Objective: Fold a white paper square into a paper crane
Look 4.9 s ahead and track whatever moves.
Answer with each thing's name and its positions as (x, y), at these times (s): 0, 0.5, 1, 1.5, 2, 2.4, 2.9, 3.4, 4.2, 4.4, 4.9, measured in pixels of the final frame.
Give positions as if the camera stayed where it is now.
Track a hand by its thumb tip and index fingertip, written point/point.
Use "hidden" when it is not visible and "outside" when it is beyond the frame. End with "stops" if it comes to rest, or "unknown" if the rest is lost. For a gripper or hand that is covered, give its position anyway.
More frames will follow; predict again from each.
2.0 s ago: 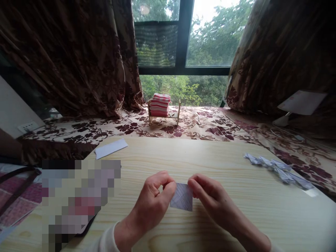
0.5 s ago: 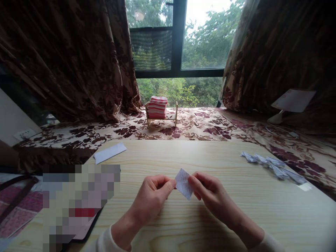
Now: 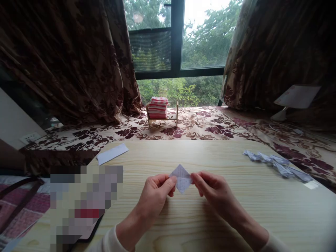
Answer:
white origami paper square: (181, 178) (185, 185) (189, 183) (189, 187) (191, 190) (181, 183) (176, 173) (176, 180) (187, 197) (189, 208) (179, 214)
left hand: (178, 177)/(174, 193) (185, 187)/(188, 189) (185, 190)/(193, 195) (185, 189)/(190, 196) (185, 191)/(187, 192) (179, 176)/(181, 186) (173, 171)/(175, 178) (174, 172)/(177, 182) (186, 186)/(186, 197) (193, 195)/(195, 206) (179, 192)/(175, 207)
right hand: (192, 173)/(195, 188) (188, 187)/(182, 175) (193, 174)/(191, 179) (197, 181)/(190, 161) (195, 175)/(193, 181) (195, 177)/(193, 166) (181, 194)/(179, 199) (180, 195)/(172, 184) (207, 220)/(193, 215) (200, 218)/(185, 204) (203, 236)/(194, 247)

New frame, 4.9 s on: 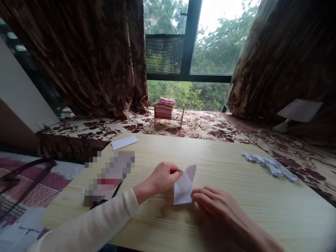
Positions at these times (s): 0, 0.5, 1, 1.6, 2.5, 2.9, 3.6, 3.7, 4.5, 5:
left hand: (185, 171)/(180, 182) (176, 170)/(177, 175) (178, 168)/(177, 174) (179, 170)/(177, 172) (174, 171)/(175, 174) (174, 172)/(175, 175) (176, 174)/(181, 174) stops
right hand: (201, 201)/(193, 209) (189, 171)/(193, 170) (189, 174)/(194, 179) (187, 173)/(194, 179) (187, 178)/(190, 181) (186, 179)/(187, 181) (186, 181)/(184, 180) (186, 181)/(185, 181) (187, 180)/(188, 185) (187, 181)/(187, 185)

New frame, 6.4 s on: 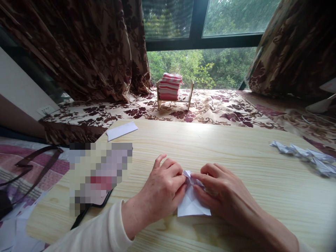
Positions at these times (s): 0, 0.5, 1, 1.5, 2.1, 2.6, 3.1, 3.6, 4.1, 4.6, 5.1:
white origami paper square: (192, 196) (191, 195) (190, 196) (189, 196) (189, 194) (194, 192) (198, 196) (198, 196) (199, 198) (192, 196) (196, 195)
left hand: (187, 183)/(186, 186) (184, 180)/(191, 178) (179, 182)/(184, 185) (175, 182)/(182, 186) (173, 192)/(184, 184) (184, 194)/(197, 189) (195, 202)/(200, 185) (194, 200)/(201, 185) (196, 201)/(202, 185) (188, 194)/(193, 187) (190, 200)/(197, 191)
right hand: (197, 185)/(188, 180) (196, 185)/(193, 187) (197, 184)/(188, 181) (198, 184)/(189, 182) (199, 184)/(195, 188) (202, 185)/(191, 183) (203, 188)/(196, 186) (201, 189)/(197, 184) (203, 194)/(201, 191) (202, 191)/(200, 192) (208, 190)/(199, 191)

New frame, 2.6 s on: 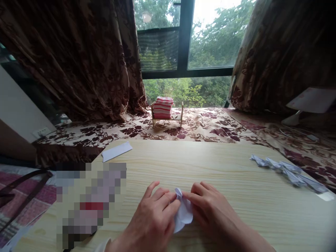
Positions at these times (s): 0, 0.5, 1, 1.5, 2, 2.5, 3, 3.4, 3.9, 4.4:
white origami paper square: (183, 210) (187, 214) (187, 215) (187, 216) (181, 215) (184, 214) (184, 217) stops
left hand: (173, 212)/(184, 207) (183, 221)/(188, 203) (182, 218)/(188, 203) (184, 220)/(189, 203) (176, 212)/(181, 205) (177, 218)/(184, 209) (180, 221)/(187, 203) (185, 225)/(185, 202) (183, 227)/(184, 203) (183, 228)/(185, 202)
right hand: (191, 203)/(181, 202) (192, 207)/(186, 204) (190, 208)/(186, 203) (192, 212)/(190, 210) (191, 210)/(189, 210) (196, 207)/(188, 210) (193, 210)/(186, 209) (195, 202)/(186, 207) (180, 189)/(175, 184) (182, 189)/(177, 182)

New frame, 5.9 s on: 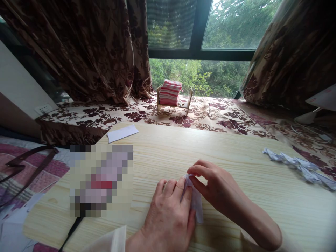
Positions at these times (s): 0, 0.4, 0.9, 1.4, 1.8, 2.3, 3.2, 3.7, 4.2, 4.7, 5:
left hand: (193, 210)/(193, 187) (193, 210)/(194, 188) (192, 210)/(193, 186) (191, 208)/(192, 185) (190, 208)/(193, 187) (189, 208)/(191, 187) (192, 209)/(190, 186) (184, 183)/(187, 178) (178, 182)/(188, 181) (191, 185)/(190, 183) (190, 183)/(195, 176)
right hand: (193, 176)/(188, 178) (189, 178)/(191, 183) (190, 180)/(187, 185) (190, 181)/(185, 186) (196, 183)/(186, 187) (198, 183)/(183, 186) (198, 185)/(187, 186) (198, 185)/(189, 185) (196, 183)/(188, 183) (195, 183)/(185, 175) (198, 183)/(191, 175)

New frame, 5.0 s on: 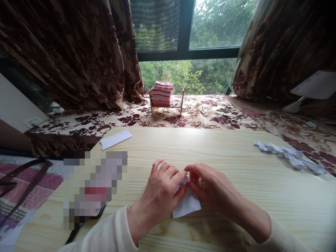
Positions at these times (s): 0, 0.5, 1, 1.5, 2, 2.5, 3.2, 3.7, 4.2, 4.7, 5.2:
left hand: (184, 184)/(188, 176) (184, 184)/(188, 180) (174, 184)/(185, 178) (179, 184)/(188, 180) (180, 183)/(188, 180) (180, 180)/(189, 179) (179, 181)/(189, 179) (177, 182)/(185, 176) (171, 186)/(171, 186) (172, 189)/(173, 191) (172, 187)/(175, 188)
right hand: (192, 182)/(185, 174) (190, 182)/(191, 183) (195, 188)/(185, 188) (194, 192)/(187, 189) (193, 193)/(186, 188) (196, 191)/(190, 186) (197, 192)/(193, 188) (200, 190)/(192, 189) (200, 185)/(187, 188) (181, 174)/(183, 180) (189, 183)/(189, 184)

